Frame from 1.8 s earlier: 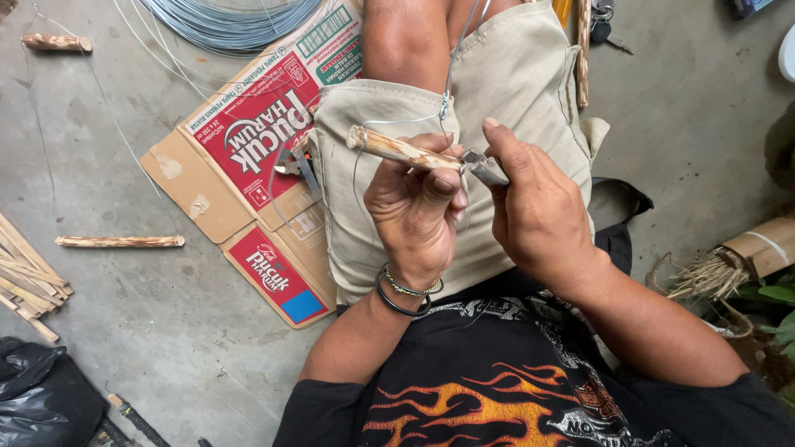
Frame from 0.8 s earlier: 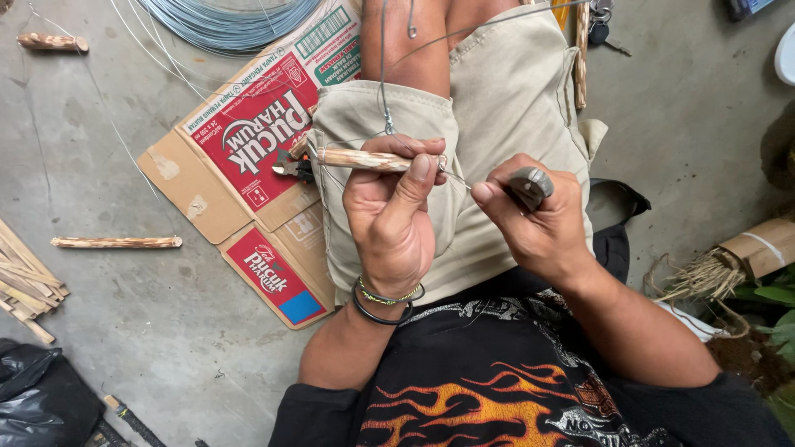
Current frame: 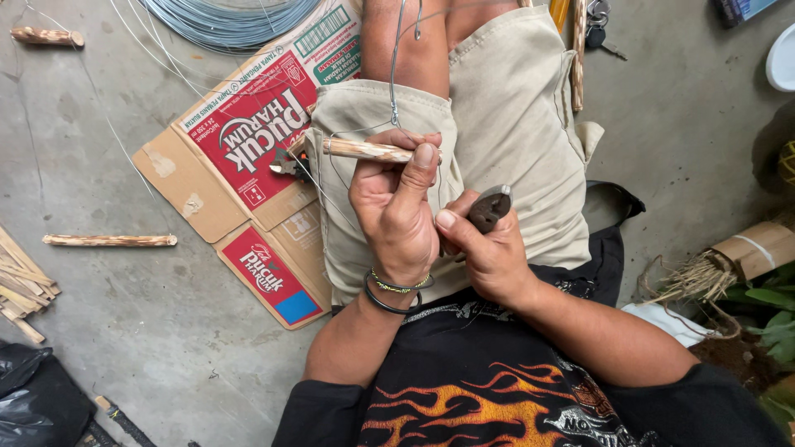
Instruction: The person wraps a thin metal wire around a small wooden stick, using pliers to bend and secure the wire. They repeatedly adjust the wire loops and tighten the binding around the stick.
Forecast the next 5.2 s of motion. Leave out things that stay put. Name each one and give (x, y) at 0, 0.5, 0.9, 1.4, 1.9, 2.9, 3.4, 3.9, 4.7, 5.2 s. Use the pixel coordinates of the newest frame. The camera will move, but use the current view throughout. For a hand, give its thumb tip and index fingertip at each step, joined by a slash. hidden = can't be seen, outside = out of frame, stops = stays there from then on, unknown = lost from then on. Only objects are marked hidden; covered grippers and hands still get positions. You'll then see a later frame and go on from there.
small wooden stick with wire and hook: (378, 151) (376, 144) (392, 150) (411, 153) (418, 152) (416, 135) (410, 135) (418, 151) (419, 159) (402, 153)
gray metal pliers: (487, 212) (494, 240) (500, 182) (504, 174) (503, 176) (512, 167) (524, 177) (537, 165) (513, 156) (508, 145)
left hand: (426, 151)/(412, 141) (422, 142)/(413, 135) (440, 160)/(432, 150) (461, 172)/(453, 161) (468, 172)/(460, 165) (464, 160)/(458, 151) (457, 153)/(450, 147) (461, 173)/(457, 169) (459, 176)/(459, 173) (446, 168)/(439, 163)
right hand: (446, 218)/(447, 231) (449, 236)/(456, 246) (508, 182)/(502, 151) (519, 159)/(511, 139) (522, 164)/(522, 146) (527, 169)/(513, 145) (481, 200)/(479, 186) (488, 159)/(495, 160) (467, 154)/(478, 156) (456, 160)/(460, 164)

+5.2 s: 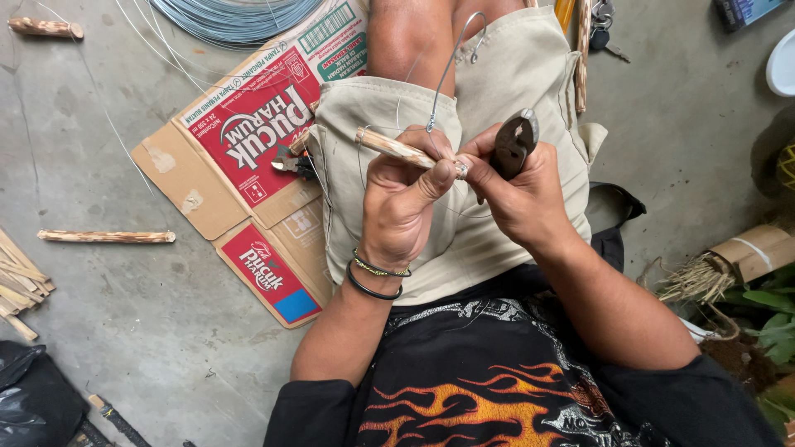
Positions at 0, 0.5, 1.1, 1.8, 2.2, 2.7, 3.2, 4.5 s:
small wooden stick with wire and hook: (407, 153) (401, 146) (393, 143) (387, 128) (311, 90) (256, 78) (297, 85) (353, 107)
gray metal pliers: (512, 147) (545, 134) (507, 195) (530, 184) (539, 192) (511, 208) (476, 228) (476, 228)
left hand: (452, 169)/(445, 164) (447, 155)/(439, 148) (433, 145)/(422, 138) (432, 129)/(424, 129) (360, 91)/(351, 90) (301, 72)/(289, 62) (341, 92)/(336, 74) (402, 126)/(379, 78)
right hand: (460, 161)/(464, 165) (485, 144)/(489, 152) (455, 199)/(458, 196) (475, 202)/(474, 194) (515, 202)/(495, 199) (472, 275)/(463, 242) (454, 282)/(447, 268) (548, 250)/(565, 248)

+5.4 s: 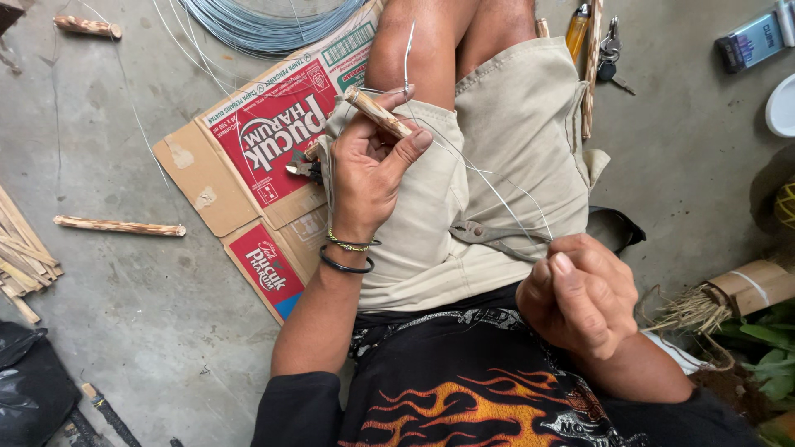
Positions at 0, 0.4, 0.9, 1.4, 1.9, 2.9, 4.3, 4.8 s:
small wooden stick with wire and hook: (383, 117) (382, 120) (407, 135) (434, 173) (372, 172) (435, 181) (449, 198) (445, 184)
left hand: (427, 138)/(409, 94) (424, 140)/(406, 97) (442, 156)/(433, 128) (464, 210)/(469, 201) (402, 210)/(412, 189) (449, 207)/(467, 187) (481, 223)/(483, 204) (476, 220)/(461, 173)
right hand: (548, 255)/(566, 260) (552, 250)/(565, 253) (456, 236)/(463, 221) (487, 190)/(477, 170) (639, 164)/(628, 161) (503, 179)/(501, 175) (501, 143)/(516, 145) (528, 167)/(558, 133)

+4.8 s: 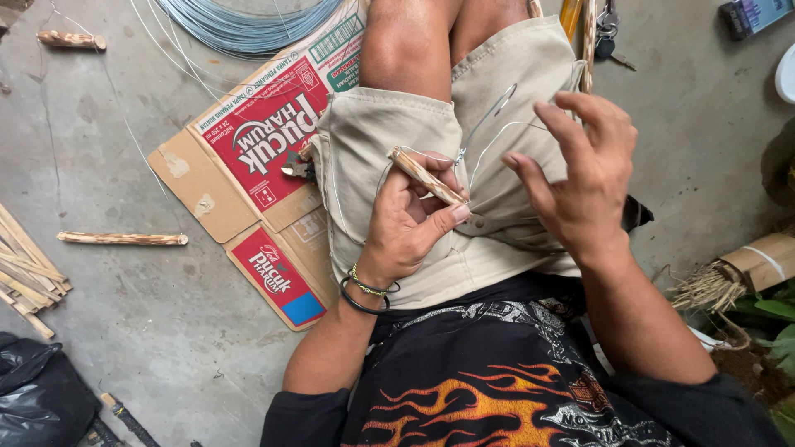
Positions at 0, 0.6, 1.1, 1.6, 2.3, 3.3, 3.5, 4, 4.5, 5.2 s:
small wooden stick with wire and hook: (430, 180) (380, 152) (407, 174) (451, 208) (453, 211) (448, 173) (433, 161) (433, 161) (400, 150) (430, 166)
gray metal pliers: (501, 228) (481, 224) (507, 245) (504, 246) (508, 252) (517, 242) (512, 228) (525, 198) (515, 201) (497, 196)
left hand: (463, 214)/(445, 168) (426, 195)/(411, 138) (441, 214)/(434, 147) (453, 227)/(476, 164) (453, 228)/(479, 173) (456, 226)/(469, 139) (452, 219)/(460, 135) (452, 219)/(415, 118) (426, 194)/(414, 154) (444, 203)/(450, 172)
right hand: (514, 157)/(541, 120) (502, 255)/(496, 219) (515, 277)/(492, 275) (516, 276)/(519, 281) (520, 280)/(512, 287) (541, 275)/(516, 227) (563, 235)/(527, 181) (574, 201)/(543, 138) (564, 215)/(526, 155) (539, 201)/(505, 153)

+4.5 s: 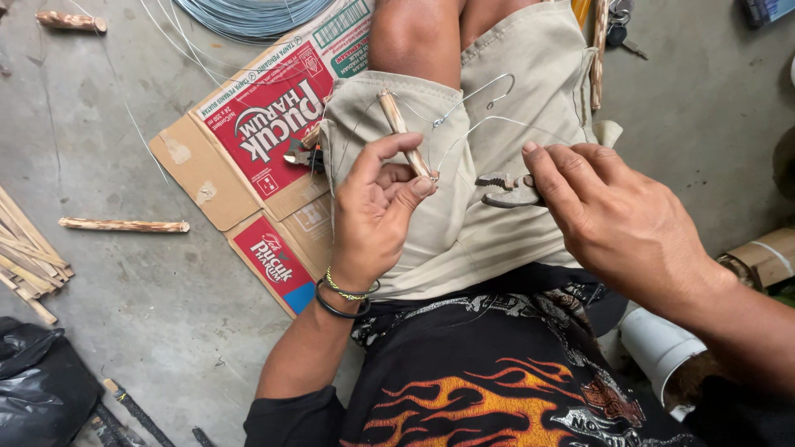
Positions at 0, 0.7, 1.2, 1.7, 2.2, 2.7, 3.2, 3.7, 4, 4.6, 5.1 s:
small wooden stick with wire and hook: (405, 137) (436, 154) (432, 152) (417, 145) (407, 138) (420, 151) (436, 149) (434, 147) (429, 142) (439, 147) (447, 153)
gray metal pliers: (524, 190) (505, 186) (503, 174) (501, 210) (504, 215) (485, 206) (488, 209) (487, 209) (492, 204) (518, 193) (510, 197)
left hand: (431, 182)/(419, 141) (450, 193)/(456, 161) (445, 193)/(453, 162) (439, 189)/(443, 158) (439, 185)/(438, 146) (445, 190)/(454, 158) (437, 195)/(466, 165) (444, 190)/(466, 159) (451, 193)/(459, 155) (458, 206)/(472, 158) (460, 215)/(478, 163)
right hand: (574, 206)/(536, 142) (548, 191)/(514, 141) (545, 173)/(524, 147) (543, 228)/(510, 189) (510, 239)/(514, 223) (493, 229)/(505, 217) (495, 230)/(508, 213) (488, 227)/(507, 218) (520, 230)/(498, 196) (551, 191)/(538, 155) (525, 178)/(530, 146)

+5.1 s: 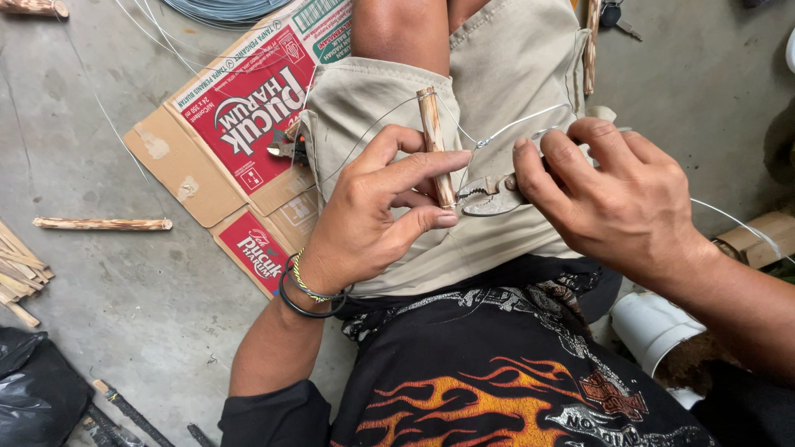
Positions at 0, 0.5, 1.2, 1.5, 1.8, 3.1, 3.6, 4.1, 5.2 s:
small wooden stick with wire and hook: (436, 149) (436, 147) (438, 147) (437, 145) (439, 147) (448, 216) (449, 226) (456, 233) (456, 190)
gray metal pliers: (503, 194) (500, 191) (503, 194) (505, 189) (504, 192) (501, 228) (500, 234) (502, 237) (502, 194)
left hand: (451, 213)/(468, 160) (449, 210)/(467, 156) (455, 215)/(470, 161) (457, 212)/(467, 172) (460, 213)/(467, 175) (468, 257)/(465, 213) (462, 260)/(470, 221) (466, 262)/(471, 229) (459, 196)/(464, 174)
right hand: (519, 173)/(523, 139) (520, 168)/(533, 147) (533, 176)/(526, 149) (540, 178)/(519, 154) (532, 172)/(527, 151) (551, 240)/(517, 199) (531, 252)/(501, 213) (537, 254)/(517, 223) (537, 181)/(544, 170)

